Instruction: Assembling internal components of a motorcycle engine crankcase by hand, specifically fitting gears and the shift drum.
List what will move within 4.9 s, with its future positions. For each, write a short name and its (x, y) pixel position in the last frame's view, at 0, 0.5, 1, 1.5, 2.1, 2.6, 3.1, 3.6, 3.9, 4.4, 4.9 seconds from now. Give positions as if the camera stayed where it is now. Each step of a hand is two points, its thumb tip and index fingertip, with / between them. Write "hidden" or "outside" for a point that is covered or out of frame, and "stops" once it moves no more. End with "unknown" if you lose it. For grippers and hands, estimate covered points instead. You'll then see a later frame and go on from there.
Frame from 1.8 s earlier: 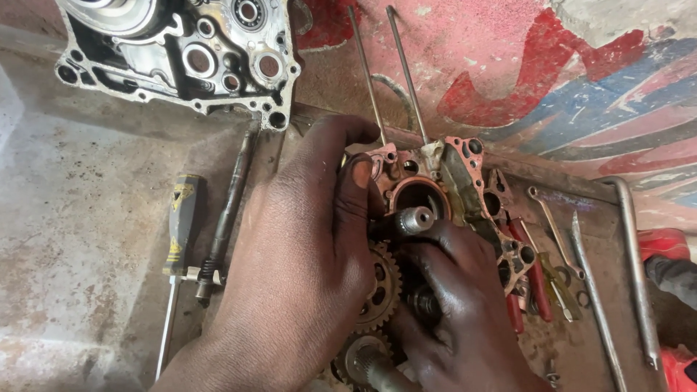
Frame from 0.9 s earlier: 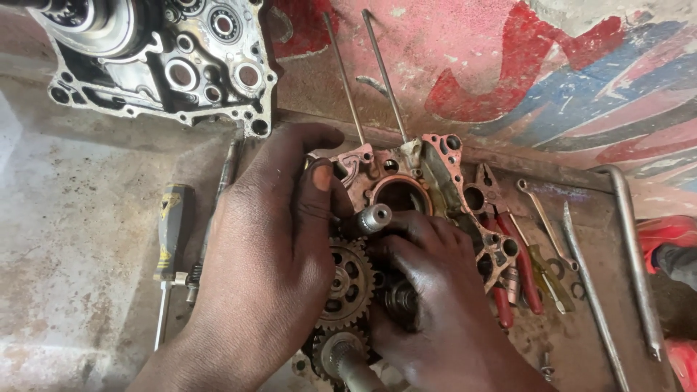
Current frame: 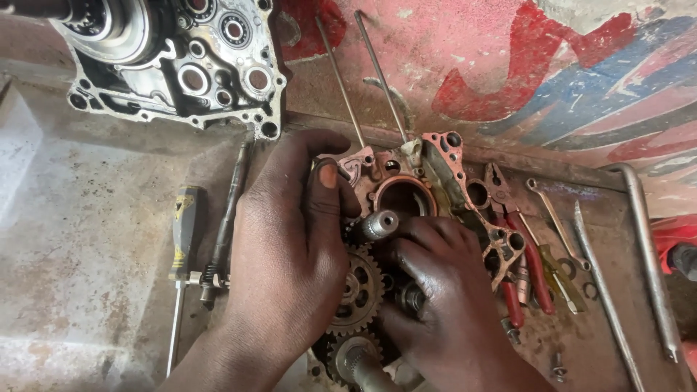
steel shift fork rod: hidden hidden hidden hidden (316, 239) (296, 239) (305, 246) (304, 242) (303, 242) (300, 243) (302, 248)
transmission gear cluster with shafts: (353, 286) (345, 289) stops
left hand: (326, 163)/(349, 152) (307, 165)/(328, 164) (326, 219)/(320, 245) (329, 238)/(332, 239) (336, 248)/(312, 252) (330, 254)/(344, 246) (326, 256)/(335, 246) (327, 256)/(337, 245) (328, 253)/(337, 240) (325, 254)/(331, 245) (328, 257)/(318, 253)
right hand: (381, 312)/(371, 248) (386, 314)/(369, 259) (379, 326)/(368, 269) (371, 325)/(371, 261) (370, 325)/(374, 267) (366, 318)/(370, 265) (362, 318)/(371, 267) (386, 322)/(433, 279) (390, 322)/(422, 281) (394, 330)/(417, 279) (386, 321)/(385, 258)

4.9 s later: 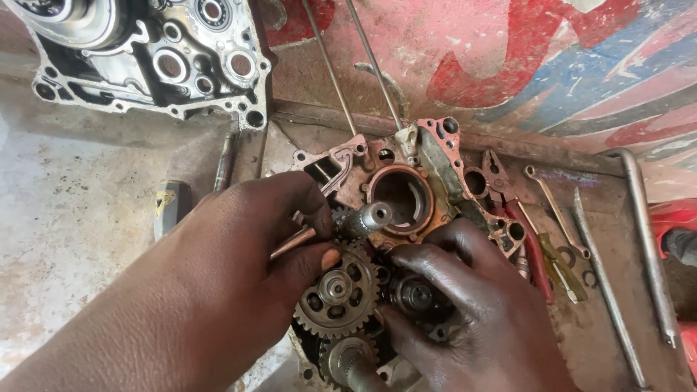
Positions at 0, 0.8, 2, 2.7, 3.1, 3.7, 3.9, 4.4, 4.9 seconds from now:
left hand: (320, 252)/(309, 247) (321, 253)/(329, 236) (322, 254)/(333, 228) (323, 251)/(321, 241) (321, 252)/(327, 235) (327, 249)/(322, 244) (323, 249)/(330, 236) stops
right hand: (384, 317)/(381, 251) (387, 324)/(395, 260) (378, 316)/(381, 265) (379, 319)/(381, 277) (383, 309)/(395, 267) (359, 344)/(379, 259) (377, 317)/(381, 258) (379, 312)/(392, 268) (378, 310)/(389, 260)

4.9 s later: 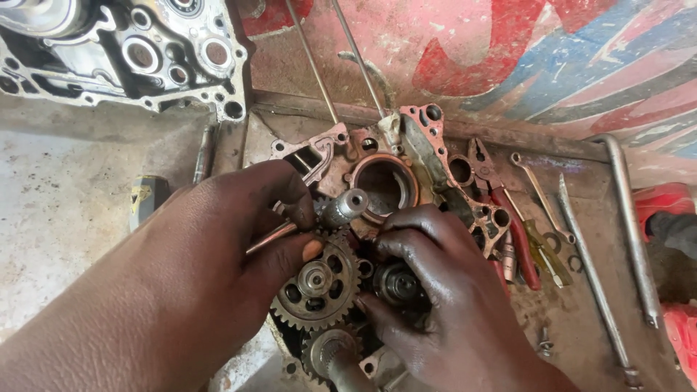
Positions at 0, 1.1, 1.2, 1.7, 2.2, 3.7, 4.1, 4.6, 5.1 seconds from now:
grooved steel shift drum: (397, 283) (395, 282) (393, 281) (395, 281) (394, 285) (395, 281) (400, 282) (405, 289) (411, 298)
steel shift fork rod: (270, 237) (273, 236) (272, 239) (274, 238) (275, 239) (270, 234) (253, 160) (409, 308) (430, 254)
transmission gear cluster with shafts: (315, 279) (314, 278) (315, 281) (315, 279) (317, 281) (314, 279) (315, 279) (324, 286) (337, 296)
left hand: (302, 243)/(314, 224) (308, 239)/(297, 235) (312, 244)/(296, 242) (310, 241)/(306, 235) (308, 245)/(306, 235) (320, 233)/(310, 241) (340, 227)/(329, 218) (426, 271)/(436, 192) (439, 339)/(437, 235)
right hand: (362, 300)/(372, 249) (366, 299)/(382, 249) (363, 296)/(395, 255) (365, 301)/(402, 253) (369, 312)/(377, 257) (365, 306)/(372, 251) (367, 305)/(370, 252) (442, 307)/(404, 275) (487, 218)/(469, 223)

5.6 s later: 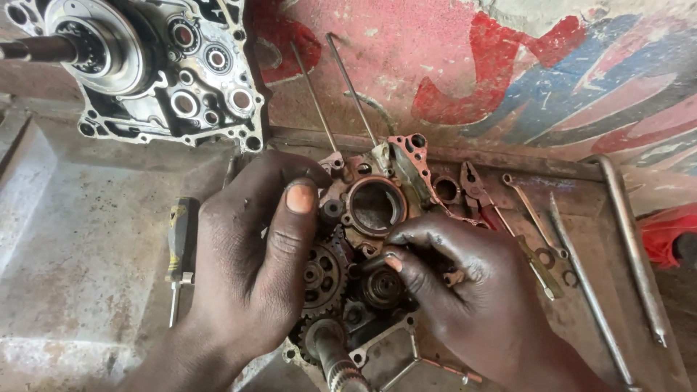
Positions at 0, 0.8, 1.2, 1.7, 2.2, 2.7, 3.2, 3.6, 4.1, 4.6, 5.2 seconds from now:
steel shift fork rod: (376, 262) (398, 252) (401, 260) (405, 268) (408, 276) (409, 279) (407, 283) (405, 286) (407, 287) (406, 291) hidden
left hand: (299, 187)/(328, 193) (327, 194)/(345, 210) (345, 206)/(334, 246) (357, 196)/(332, 245) (353, 197)/(328, 247) (354, 196)/(331, 242) (355, 200)/(328, 245) (354, 196)/(322, 244) (356, 199)/(326, 241) (355, 200)/(325, 243) (351, 200)/(373, 214)
right hand: (392, 257)/(387, 245) (406, 232)/(402, 237) (384, 253)/(382, 269) (367, 310)/(377, 264) (366, 307)/(370, 254) (368, 303)/(374, 259) (368, 312)/(377, 255) (362, 303)/(374, 255) (365, 305)/(372, 252) (371, 315)/(365, 260) (364, 324)/(356, 254)

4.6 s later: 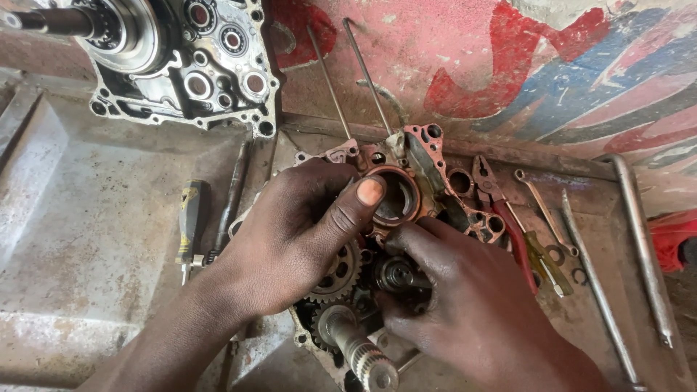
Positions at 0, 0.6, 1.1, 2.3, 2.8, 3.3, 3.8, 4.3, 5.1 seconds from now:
steel shift fork rod: (419, 281) hidden hidden (401, 279) (404, 279) (407, 278) (411, 277) (420, 272) (403, 273)
left hand: (377, 184)/(342, 228) (376, 183)/(391, 201) (376, 184)/(362, 222) (373, 181)/(367, 217) (374, 184)/(375, 215) (372, 185)/(370, 215) (376, 186)/(379, 216) stops
right hand: (383, 303)/(379, 248) (374, 312)/(369, 243) (375, 299)/(366, 253) (368, 282)/(403, 257) (369, 286)/(397, 240) (368, 288)/(379, 220) (375, 294)/(396, 249) (385, 305)/(386, 247) (377, 314)/(379, 264)

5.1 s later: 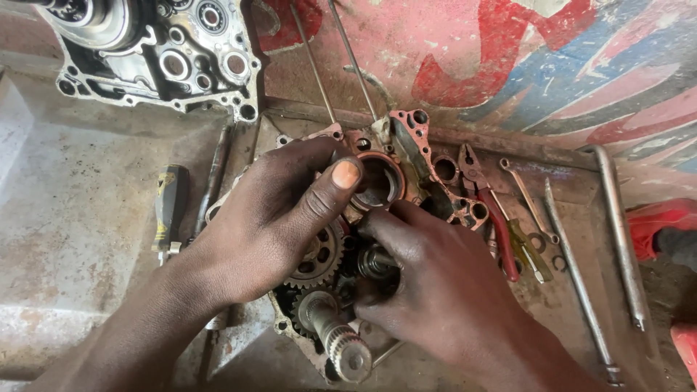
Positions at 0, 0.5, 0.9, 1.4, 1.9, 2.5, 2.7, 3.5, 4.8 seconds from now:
grooved steel shift drum: (376, 261) (421, 221) (405, 197) (398, 209) (387, 210) (376, 172) stops
steel shift fork rod: (384, 260) (471, 213) (463, 223) (456, 233) (458, 226) (407, 238) (406, 238) (387, 263) (392, 252)
transmission gear cluster with shafts: (317, 253) (314, 252) (309, 230) (313, 241) (308, 263) stops
left hand: (352, 168)/(362, 198) (349, 168)/(366, 195) (378, 227)/(386, 170) (369, 222)/(388, 163) (381, 253)/(389, 178) (381, 229)/(380, 193) (382, 226)/(390, 179) (382, 221)/(391, 173) (380, 217)/(390, 163)
right hand: (358, 301)/(361, 251) (404, 236)/(416, 219) (433, 179)/(440, 191) (426, 175)/(395, 202) (437, 174)/(416, 212) (378, 250)/(366, 235) (378, 253)/(356, 225) (369, 267)/(366, 262) (378, 258)/(369, 257)

